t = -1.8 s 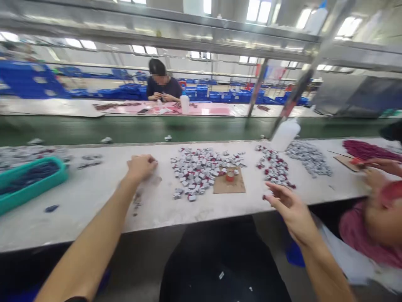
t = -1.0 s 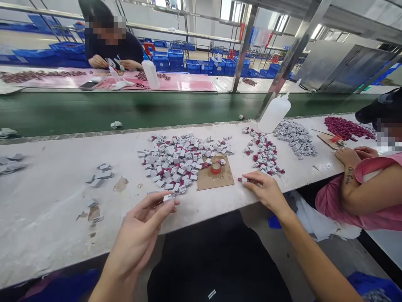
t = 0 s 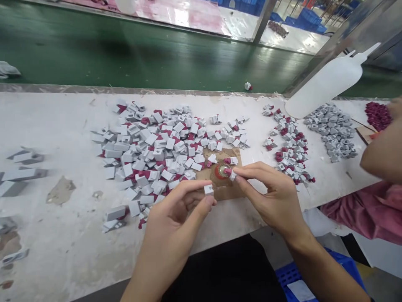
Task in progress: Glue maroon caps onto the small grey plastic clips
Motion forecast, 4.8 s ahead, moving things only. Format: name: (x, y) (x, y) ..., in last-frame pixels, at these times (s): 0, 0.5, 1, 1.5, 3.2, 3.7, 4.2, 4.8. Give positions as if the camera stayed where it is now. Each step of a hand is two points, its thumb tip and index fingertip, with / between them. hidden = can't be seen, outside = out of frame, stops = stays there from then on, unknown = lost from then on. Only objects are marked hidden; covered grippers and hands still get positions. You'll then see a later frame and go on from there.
small grey plastic clip: (209, 190) (216, 178) (235, 174) (216, 129) (112, 50) stops
grey clip with maroon cap: (231, 174) (240, 172) (245, 176) (225, 131) (119, 49) stops
small grey plastic clip: hidden hidden hidden hidden (16, 175) (79, 172) (133, 165) (228, 135)
grey clip with maroon cap: (247, 86) (247, 86) (247, 86) (247, 86) (251, 169) (234, 176) (231, 172) (243, 138)
left hand: (212, 194)/(210, 187) (228, 178)/(223, 172) (239, 179)/(235, 172) (216, 133)/(212, 133) (37, 156)/(40, 159) (92, 171)/(84, 164) (145, 161)/(138, 147) (239, 139)/(238, 133)
right hand: (238, 176)/(229, 174) (244, 173)/(241, 163) (242, 178)/(239, 171) (221, 129)/(212, 124) (251, 168)/(251, 159) (240, 175)/(234, 167) (238, 171)/(230, 166) (247, 134)/(242, 129)

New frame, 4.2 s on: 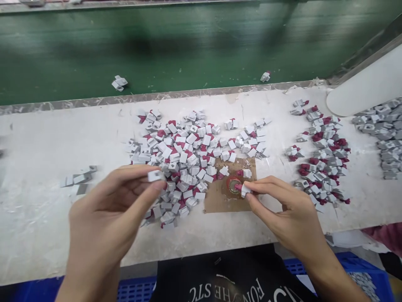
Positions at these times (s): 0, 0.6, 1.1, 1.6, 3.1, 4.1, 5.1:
small grey plastic clip: (155, 175) (241, 166) (224, 149) hidden (34, 65) stops
grey clip with maroon cap: (243, 190) (259, 170) (236, 147) hidden (39, 61) stops
small grey plastic clip: hidden hidden hidden hidden (87, 178) hidden (229, 173)
grey clip with maroon cap: (266, 77) (266, 77) (266, 77) (221, 67) (243, 196) (257, 188) (242, 177)
left hand: (162, 180)/(156, 168) (252, 173)/(252, 165) (231, 154)/(233, 147) unknown
right hand: (250, 193)/(242, 189) (261, 170)/(256, 160) (235, 151)/(224, 138) (218, 71)/(215, 69) (251, 196)/(243, 191) (260, 188)/(257, 178) (240, 176)/(231, 166)

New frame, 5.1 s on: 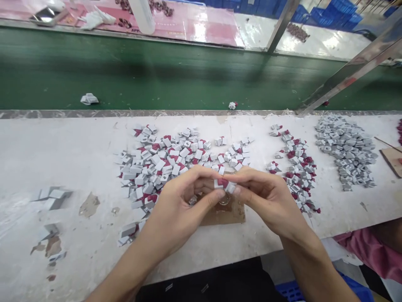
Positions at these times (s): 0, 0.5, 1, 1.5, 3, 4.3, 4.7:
small grey plastic clip: (218, 183) (198, 102) outside stops
grey clip with maroon cap: (228, 185) (201, 99) outside stops
small grey plastic clip: hidden hidden hidden hidden (182, 194) (214, 137) (201, 98)
grey clip with maroon cap: (232, 106) (222, 102) (229, 119) (211, 209) (241, 199) (221, 137) (204, 97)
grey clip with maroon cap: hidden hidden hidden hidden (287, 107) (287, 107) (252, 97)
left hand: (224, 185)/(226, 179) (199, 101)/(196, 101) (223, 129)/(226, 121) (176, 199)/(179, 191) (194, 200)/(192, 189) (221, 137)/(220, 134) (204, 92)/(201, 96)
right hand: (227, 186)/(220, 177) (220, 104)/(215, 99) (230, 127)/(228, 116) (229, 205)/(223, 198) (242, 193)/(238, 186) (235, 133)/(231, 123) (243, 99)/(245, 94)

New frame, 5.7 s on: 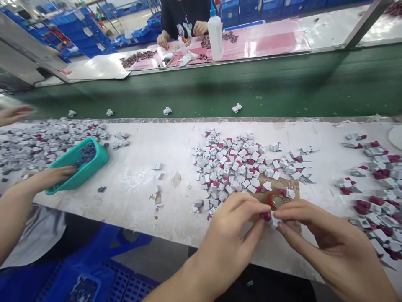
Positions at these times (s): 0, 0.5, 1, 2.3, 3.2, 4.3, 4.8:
small grey plastic clip: hidden (162, 175) (193, 173) (259, 177) (332, 174) (232, 113) (232, 113)
grey clip with maroon cap: (270, 217) (303, 214) (296, 205) (319, 194) (306, 185) (236, 112) (236, 112)
grey clip with maroon cap: hidden hidden hidden hidden hidden (348, 138) (334, 156)
left hand: (262, 216)/(272, 211) (169, 174)/(166, 175) (192, 173)/(192, 172) (244, 178)/(243, 173) (291, 187)/(297, 183) (229, 144)/(236, 141) (160, 166)/(163, 165)
right hand: (278, 223)/(275, 216) (306, 220)/(302, 216) (296, 210)/(289, 203) (309, 196)/(307, 183) (300, 189)/(295, 181) (342, 132)/(335, 139) (323, 156)/(327, 155)

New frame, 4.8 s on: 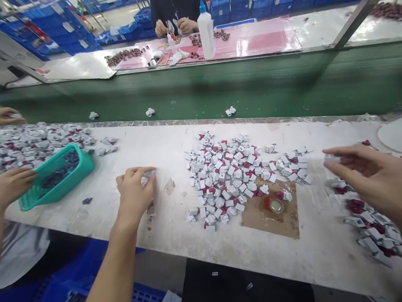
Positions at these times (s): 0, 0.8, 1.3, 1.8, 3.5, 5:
small grey plastic clip: (146, 178) (188, 180) (196, 187) (192, 192) hidden hidden
grey clip with maroon cap: (330, 158) (302, 205) (307, 203) (306, 216) (303, 203) hidden
left hand: (152, 174)/(155, 171) (183, 181)/(180, 172) (185, 188)/(182, 184) (190, 191)/(184, 187) unknown
right hand: (320, 158)/(323, 156) (299, 209)/(298, 203) (307, 203)/(300, 197) (308, 218)/(303, 213) (304, 207)/(299, 197) (335, 183)/(322, 174)

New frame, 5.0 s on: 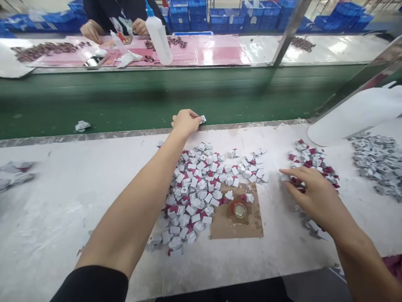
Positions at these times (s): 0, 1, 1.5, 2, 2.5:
small grey plastic clip: hidden (140, 196) (158, 199) (178, 207) (215, 208)
grey clip with maroon cap: (286, 177) (275, 203) (276, 198) (253, 214) (252, 214)
right hand: (287, 181)/(278, 174) (278, 207)/(275, 199) (275, 200)/(273, 197) (258, 219)/(251, 214) (257, 218)/(252, 213)

